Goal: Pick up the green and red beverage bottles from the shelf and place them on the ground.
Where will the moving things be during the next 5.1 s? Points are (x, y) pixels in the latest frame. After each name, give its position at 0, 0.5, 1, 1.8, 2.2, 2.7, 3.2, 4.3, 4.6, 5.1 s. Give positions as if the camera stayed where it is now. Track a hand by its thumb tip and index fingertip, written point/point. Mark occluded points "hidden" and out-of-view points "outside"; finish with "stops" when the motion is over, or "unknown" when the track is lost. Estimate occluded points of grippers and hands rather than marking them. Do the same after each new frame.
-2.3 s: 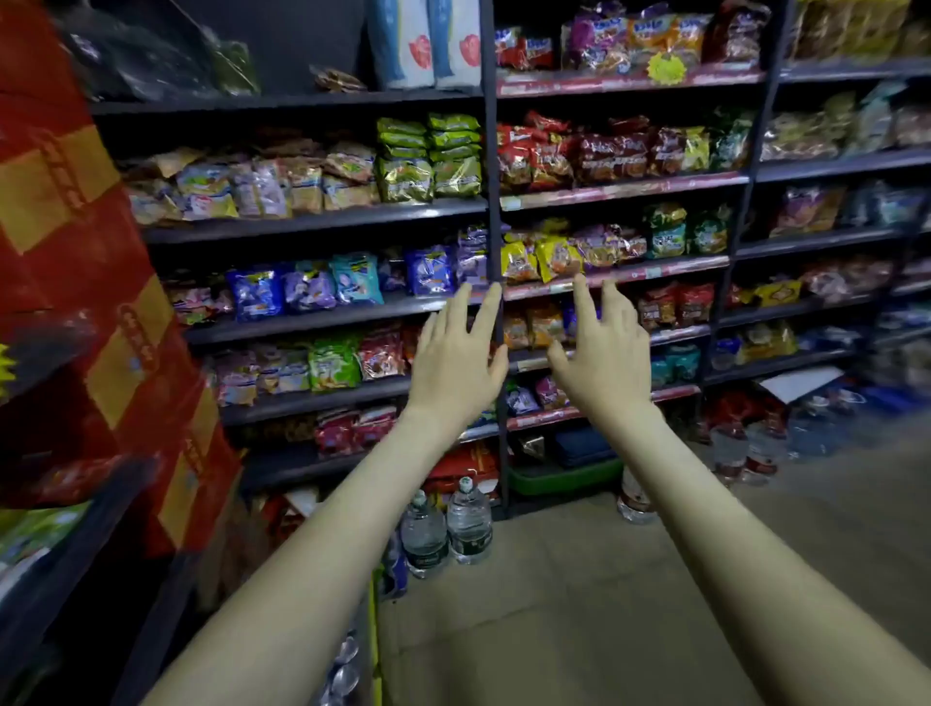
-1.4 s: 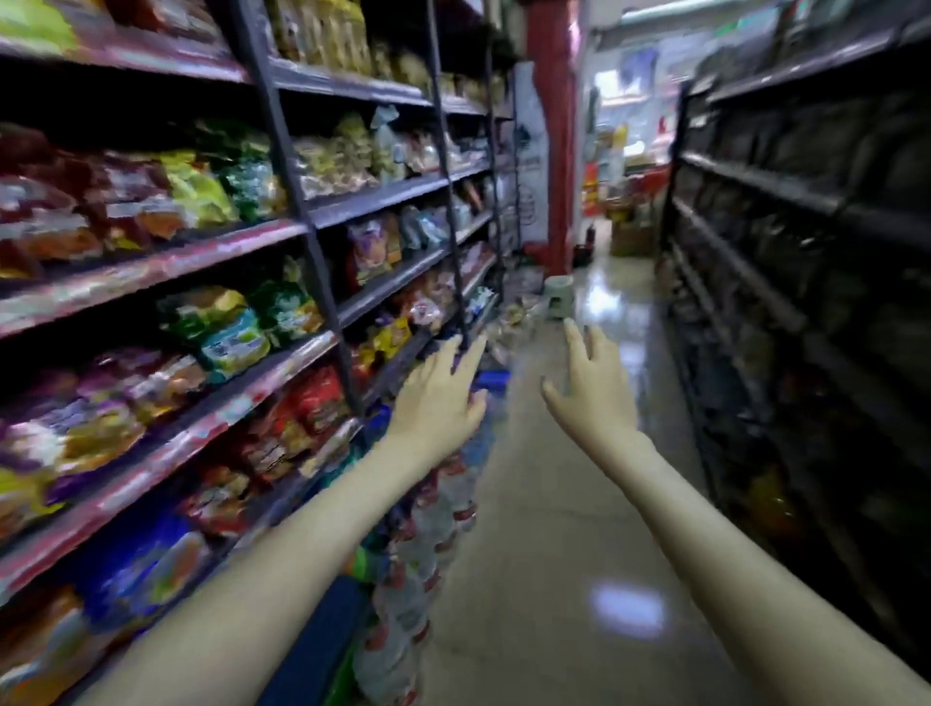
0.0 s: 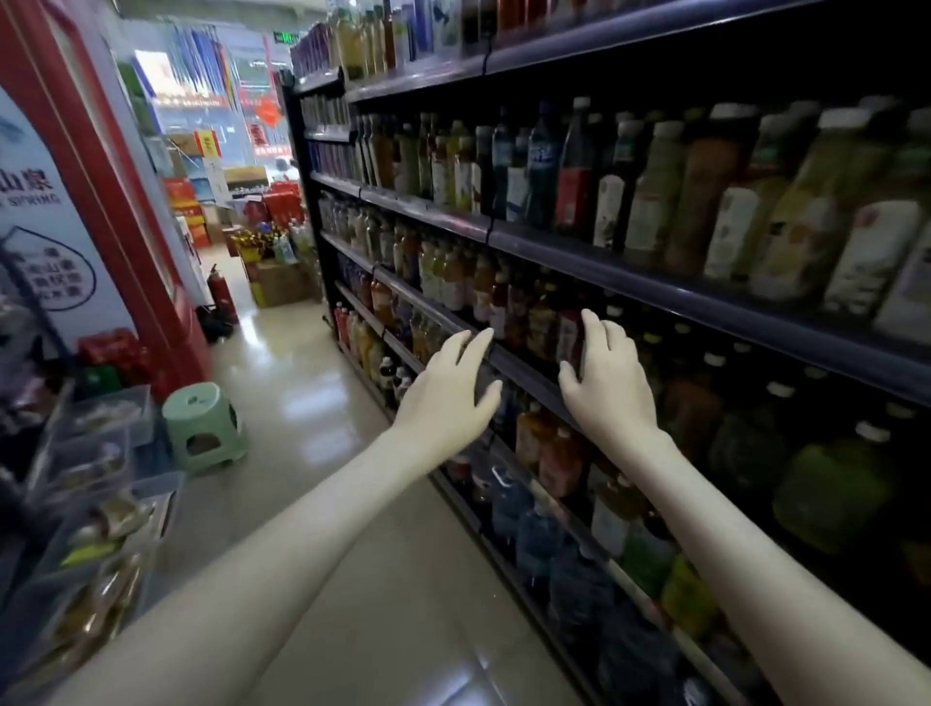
light green drink bottle with white cap: hidden (411, 164) (411, 164) (411, 164) (368, 146) (348, 162) (346, 188) (347, 417) (355, 456) (348, 427)
red drink bottle with white cap and V label: hidden (402, 165) (402, 165) (402, 165) (402, 165) (402, 165) (383, 158) (356, 429) (365, 468) (356, 435)
left hand: (501, 375)/(490, 320) (338, 227)/(331, 200) (348, 186)/(346, 166) (381, 172)/(385, 151) (359, 151)/(366, 130) (352, 159)/(353, 147) (348, 189)/(353, 177) (342, 421)/(351, 414) (348, 459)/(360, 452) (338, 425)/(351, 419)
right hand: (565, 360)/(591, 310) (387, 224)/(402, 194) (381, 185)/(391, 159) (405, 167)/(417, 159) (372, 161)/(371, 139) (387, 162)/(400, 138) (375, 164)/(389, 148) (344, 427)/(362, 427) (357, 465)/(372, 466) (344, 443)/(367, 440)

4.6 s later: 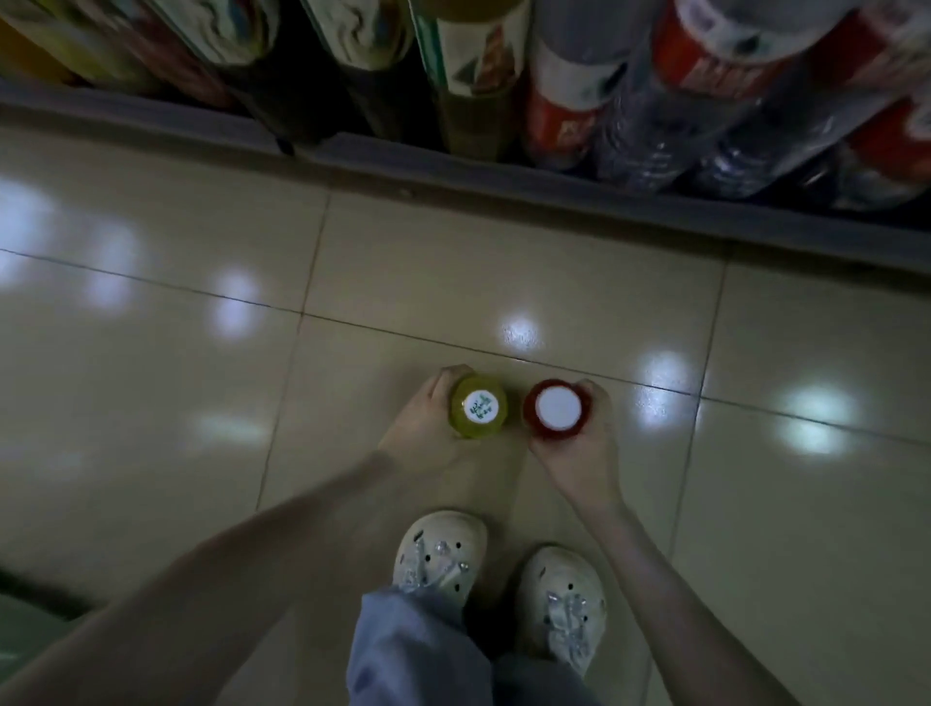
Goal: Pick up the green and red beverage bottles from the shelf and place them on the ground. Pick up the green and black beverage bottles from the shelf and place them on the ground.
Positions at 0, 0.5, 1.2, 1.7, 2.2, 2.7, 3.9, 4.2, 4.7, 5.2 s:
green Sprite bottle: hidden hidden hidden hidden hidden hidden hidden hidden (860, 457) (757, 473)
black cola bottle with yellow cap: hidden hidden hidden hidden hidden hidden hidden hidden (918, 476) (861, 473)
left hand: (487, 443)/(468, 378) (414, 465)/(384, 363) unknown
right hand: (525, 425)/(567, 386) (604, 536)/(674, 419) unknown

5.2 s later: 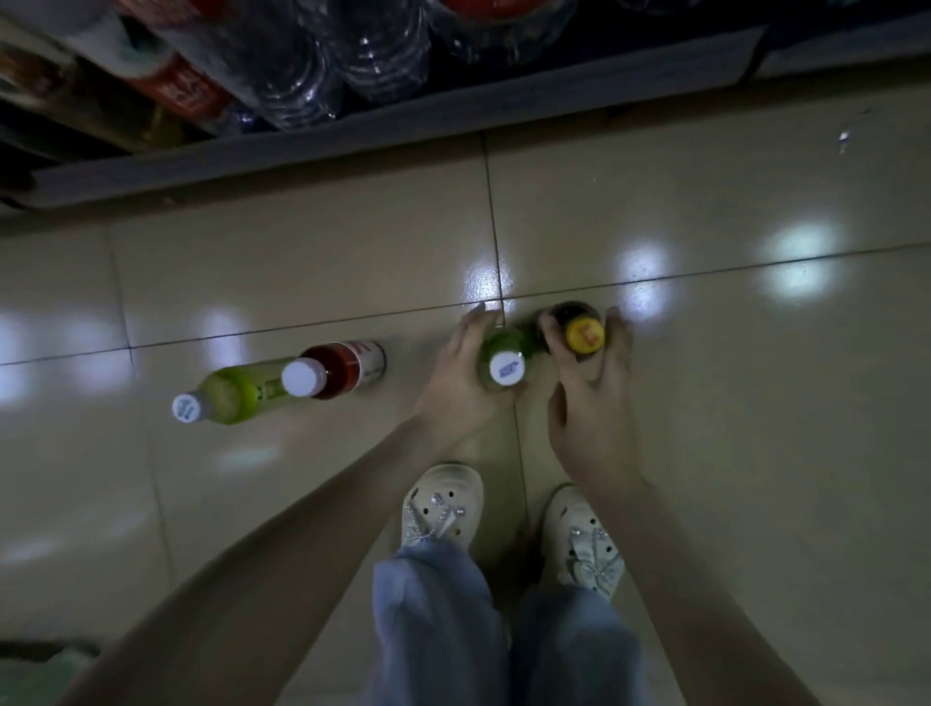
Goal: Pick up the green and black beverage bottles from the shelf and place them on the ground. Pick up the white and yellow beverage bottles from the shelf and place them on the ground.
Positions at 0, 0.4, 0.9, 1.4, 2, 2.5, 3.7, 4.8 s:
left hand: (520, 389)/(494, 313) (544, 369)/(495, 138) unknown
right hand: (568, 383)/(552, 317) (660, 472)/(680, 241) unknown

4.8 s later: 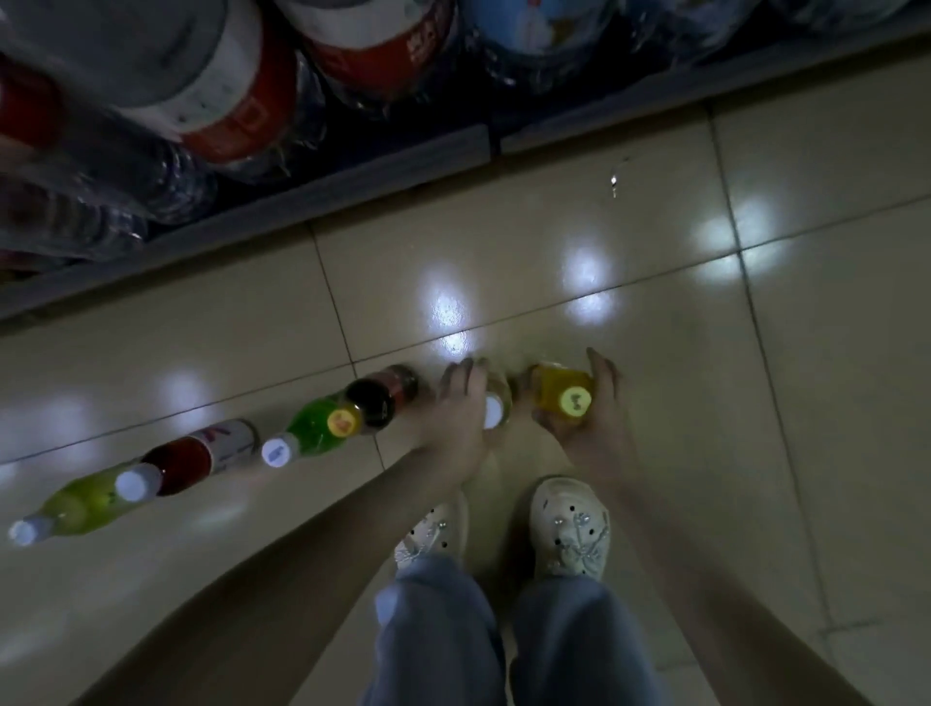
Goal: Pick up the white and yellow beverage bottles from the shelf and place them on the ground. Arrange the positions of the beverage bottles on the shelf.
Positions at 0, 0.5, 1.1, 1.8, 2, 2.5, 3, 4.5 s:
pale tea bottle with white label: (490, 400) (464, 435) (464, 435) hidden hidden hidden hidden hidden
yellow drink bottle with yellow cap: (561, 393) (561, 424) (561, 424) hidden hidden hidden hidden hidden
left hand: (486, 422)/(482, 362) (455, 449)/(466, 366) unknown
right hand: (532, 415)/(584, 349) (554, 487)/(590, 388) unknown

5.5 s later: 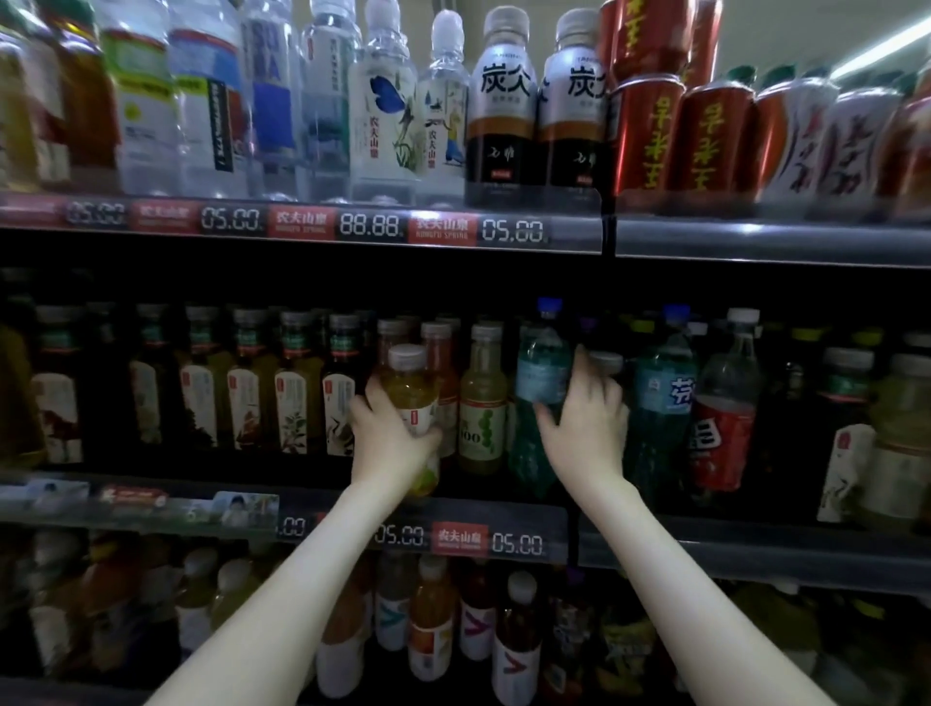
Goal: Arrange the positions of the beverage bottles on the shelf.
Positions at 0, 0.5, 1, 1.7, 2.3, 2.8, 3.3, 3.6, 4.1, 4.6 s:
yellow tea bottle with white, green and orange label: (410, 418) (440, 415) (508, 595) outside outside (7, 683) (1, 687) outside outside outside
amber tea bottle with red ship label: (59, 594) (59, 594) (59, 594) (59, 594) (59, 594) (59, 594) (36, 622) outside outside outside
left hand: (438, 427)/(376, 368) (458, 445)/(414, 383) (517, 649)/(522, 583) outside outside (22, 608)/(61, 548) (34, 582)/(55, 547) outside outside outside
right hand: (538, 397)/(581, 343) (414, 459)/(442, 378) (502, 569)/(509, 550) outside/(303, 677) outside/(198, 696) (44, 675)/(98, 620) (49, 691)/(108, 639) (9, 684)/(74, 630) outside/(31, 585) outside/(60, 563)

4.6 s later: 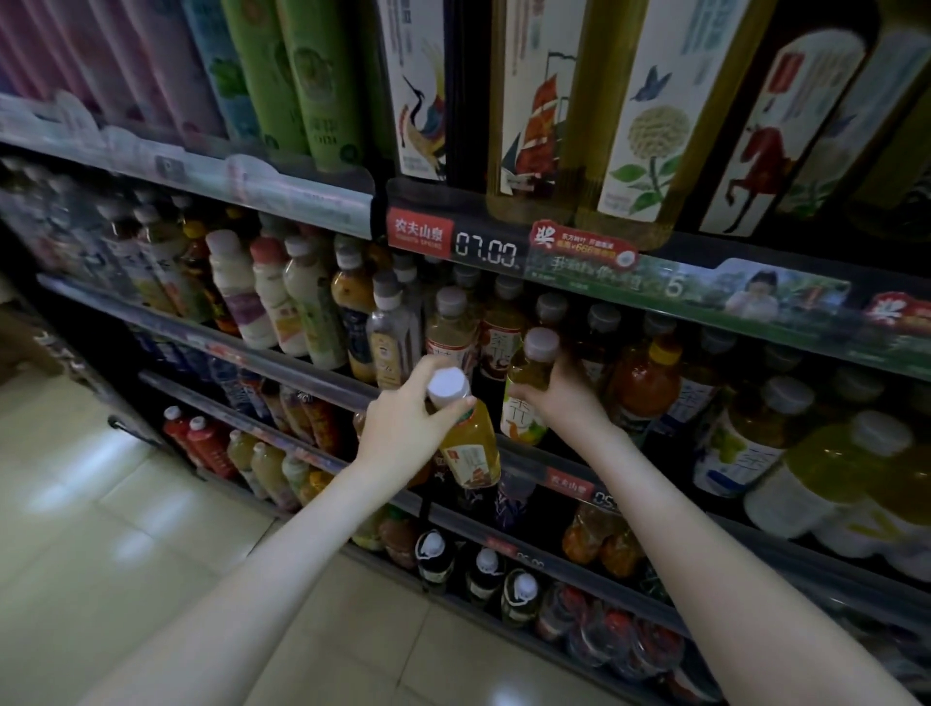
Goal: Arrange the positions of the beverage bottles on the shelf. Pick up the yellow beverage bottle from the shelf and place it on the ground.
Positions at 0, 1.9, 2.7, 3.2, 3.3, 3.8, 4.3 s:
dark tea bottle with red horse label: (778, 124) (778, 124) (778, 124) (778, 124) (778, 124) (778, 124) (818, 33)
yellow tea bottle with white, green and orange label: (529, 389) hidden (625, 458) (625, 458) (625, 458) (625, 458) hidden
amber tea bottle with red ship label: (465, 432) outside outside outside outside outside outside
orange juice bottle with blue label: (642, 389) outside outside hidden hidden hidden hidden
left hand: (471, 391)/(458, 366) outside outside outside outside outside (755, 203)/(799, 69)
right hand: (506, 385)/(552, 347) outside outside outside outside outside outside

